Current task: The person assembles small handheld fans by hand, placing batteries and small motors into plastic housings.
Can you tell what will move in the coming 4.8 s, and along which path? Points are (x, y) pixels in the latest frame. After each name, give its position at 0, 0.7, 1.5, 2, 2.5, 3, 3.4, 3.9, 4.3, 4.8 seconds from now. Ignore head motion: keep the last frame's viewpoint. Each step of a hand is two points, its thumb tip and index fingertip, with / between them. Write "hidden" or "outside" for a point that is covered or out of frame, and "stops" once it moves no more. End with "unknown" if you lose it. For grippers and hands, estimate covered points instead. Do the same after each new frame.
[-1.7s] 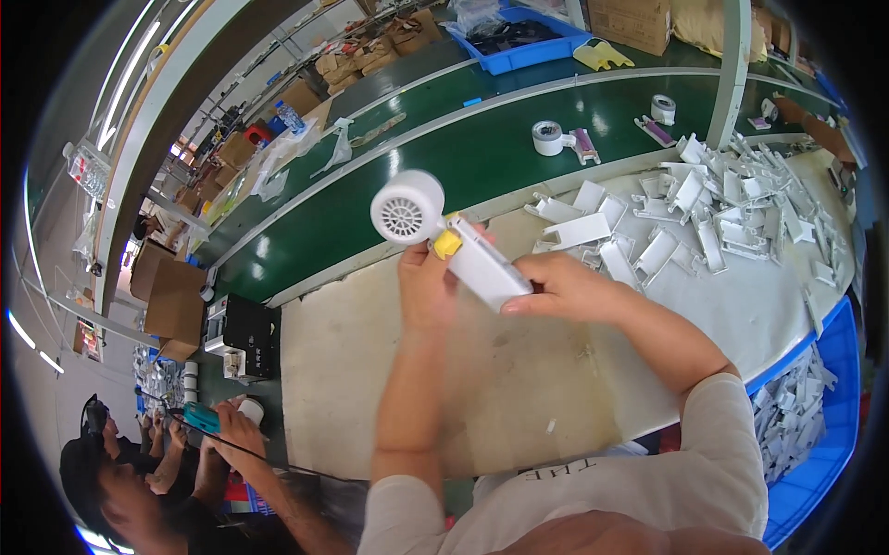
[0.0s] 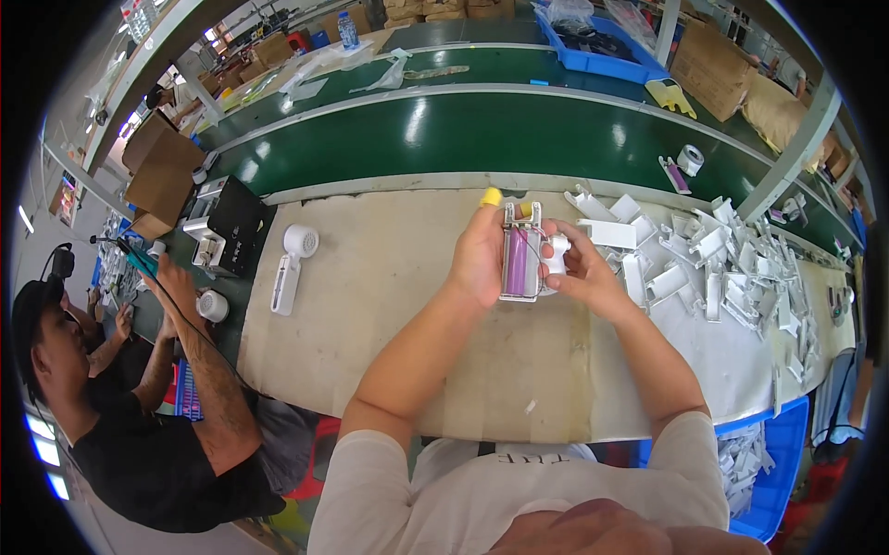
white handheld fan: (529, 254) (557, 250) (565, 259) (548, 231) (514, 215) (539, 192) (535, 175) (428, 174) (453, 176) (449, 188)
white plastic handle cover: hidden hidden hidden (672, 258) (552, 233) (525, 222) (523, 221) (451, 198) (484, 202) (492, 212)
left hand: (503, 210)/(535, 210) (537, 263)/(539, 256) (544, 251)/(555, 263) (542, 228)/(551, 220) (519, 223)/(517, 199) (479, 198)/(480, 154) (492, 179)/(483, 150) (415, 171)/(428, 165) (439, 172)/(452, 161) (472, 207)/(464, 164)
right hand: (551, 285)/(555, 223) (605, 256)/(594, 222) (664, 275)/(649, 247) (661, 281)/(669, 242) (557, 247)/(555, 212) (555, 243)/(556, 236) (532, 254)/(553, 251) (506, 237)/(502, 227) (488, 225)/(507, 222) (514, 249)/(533, 198)

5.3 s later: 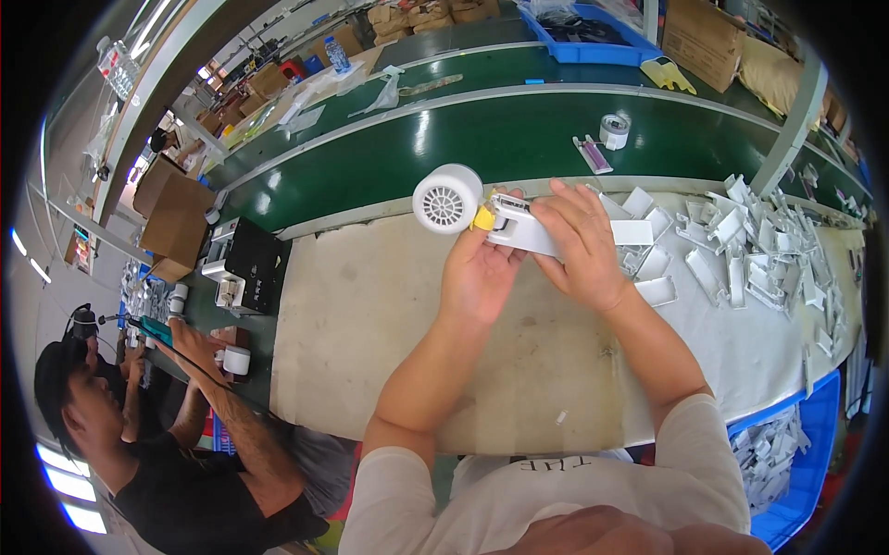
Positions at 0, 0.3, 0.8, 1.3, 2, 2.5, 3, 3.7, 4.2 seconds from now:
white handheld fan: (489, 215) (460, 208) (466, 225) (499, 233) (476, 226) (484, 223) (488, 211) (327, 279) (241, 351)
white handheld fan: (603, 143) (603, 143) (603, 143) (603, 143) (603, 143) (603, 143) (603, 143) (531, 141) (511, 197)
white plastic handle cover: (528, 232) (525, 262) (542, 227) (546, 215) (521, 234) (522, 232) (517, 232) (378, 295) (324, 322)
left hand: (478, 209)/(500, 192) (453, 201)/(468, 185) (468, 204)/(484, 194) (513, 219)/(515, 210) (482, 215)/(489, 197) (493, 219)/(492, 198) (465, 213)/(473, 189) (328, 300)/(311, 289) (471, 210)/(488, 208)
right hand: (542, 247)/(536, 208) (541, 260)/(545, 214) (552, 252)/(545, 205) (550, 248)/(551, 202) (548, 250)/(530, 201) (538, 245)/(523, 199) (536, 241)/(547, 247) (503, 167)/(526, 154) (517, 209)/(529, 163)

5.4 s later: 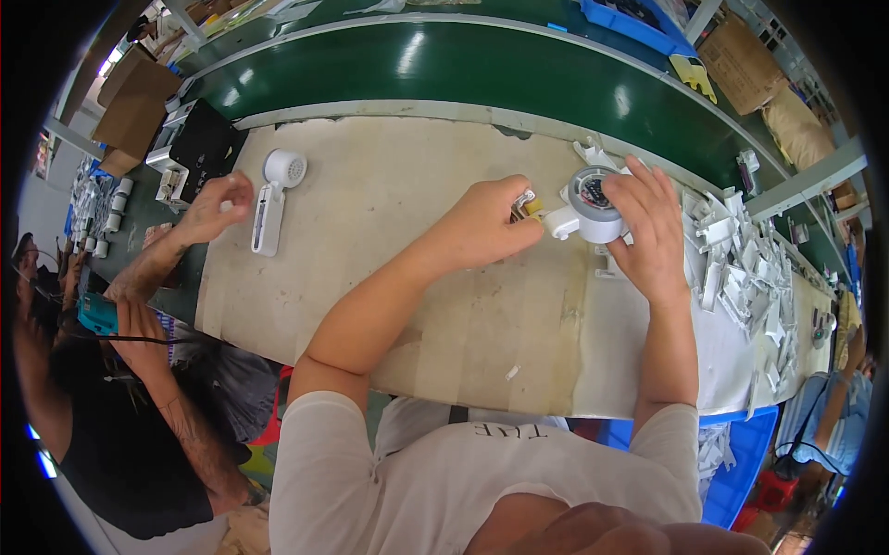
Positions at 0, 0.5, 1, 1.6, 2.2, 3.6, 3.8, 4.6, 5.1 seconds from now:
white handheld fan: (561, 212) (580, 257) (530, 183) (504, 158) (431, 140) (274, 182) stops
white handheld fan: (747, 168) (747, 168) (747, 168) (747, 168) (747, 168) (567, 148) (535, 173) (554, 224) (572, 226)
white plastic handle cover: hidden hidden (626, 243) (524, 179) (446, 182) (262, 203) stops
left hand: (533, 230)/(531, 218) (557, 281)/(550, 265) (526, 169)/(544, 167) (505, 169)/(509, 148) (501, 141)/(506, 90) (510, 120)/(535, 128) (506, 137)/(531, 142) (535, 197)/(548, 202) (539, 235)/(533, 223)
right hand: (613, 223)/(612, 189) (605, 267)/(590, 216) (644, 267)/(644, 230) (530, 208)/(545, 145) (573, 221)/(577, 222) (597, 168)/(578, 149) (561, 202)/(550, 178) (601, 246)/(615, 197) (611, 246)/(612, 208)

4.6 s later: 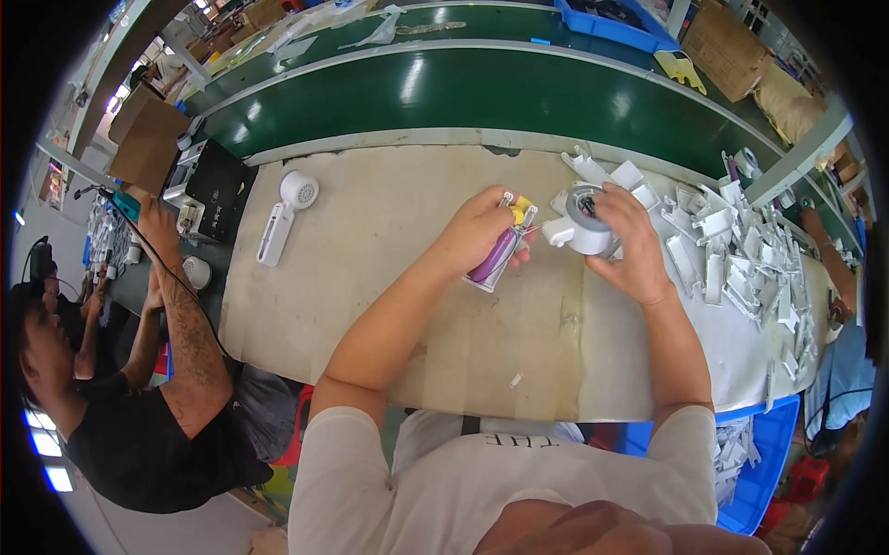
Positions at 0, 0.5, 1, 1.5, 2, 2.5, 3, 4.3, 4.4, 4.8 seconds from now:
white handheld fan: (535, 233) (552, 233) (579, 269) (539, 228) (522, 193) (491, 180) (448, 183) (270, 230) stops
white handheld fan: (740, 165) (740, 165) (740, 165) (740, 165) (740, 165) (740, 165) (740, 165) (564, 140) (558, 168) (510, 248)
white plastic handle cover: hidden hidden hidden (617, 267) (570, 225) (522, 205) (485, 221) (265, 250) stops
left hand: (519, 210)/(533, 214) (529, 246)/(523, 236) (553, 294)/(543, 280) (537, 206)/(555, 215) (513, 186)/(525, 177) (502, 191)/(498, 166) (471, 176)/(477, 147) (507, 152)/(532, 157) (523, 155)/(548, 157) (494, 179)/(533, 189)
right hand: (592, 251)/(596, 200) (600, 250)/(593, 212) (595, 288)/(578, 239) (641, 270)/(617, 245) (568, 253)/(574, 192) (518, 221)/(530, 160) (531, 250)/(560, 251) (587, 181)/(616, 123) (567, 211)/(601, 139) (559, 253)/(587, 170)

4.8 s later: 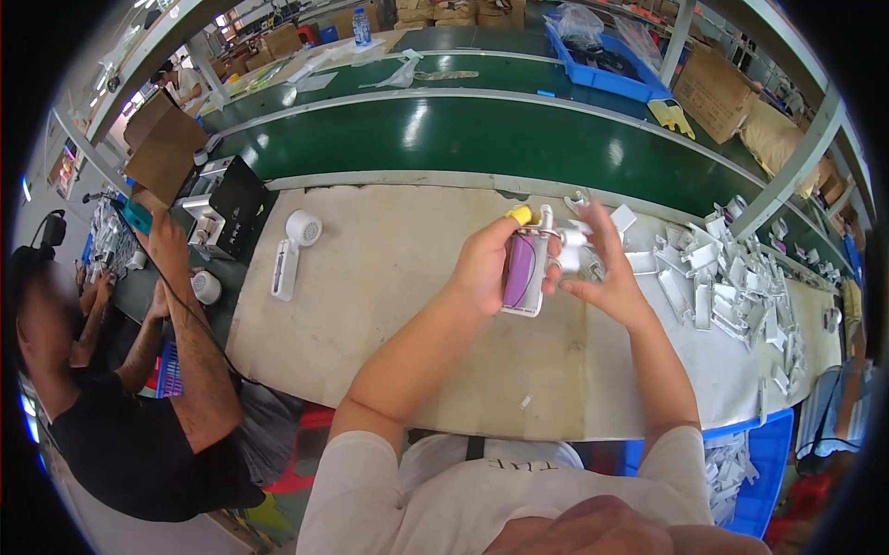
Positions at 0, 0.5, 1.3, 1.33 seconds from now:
white handheld fan: (535, 264) (569, 274) (590, 319) (592, 319)
left hand: (515, 214)/(546, 224) (557, 277)/(560, 274) (572, 338)/(566, 321) (575, 339)/(566, 324)
right hand: (565, 283)/(590, 209) (621, 266)/(615, 246) (623, 319)/(604, 283) (624, 323)/(604, 287)

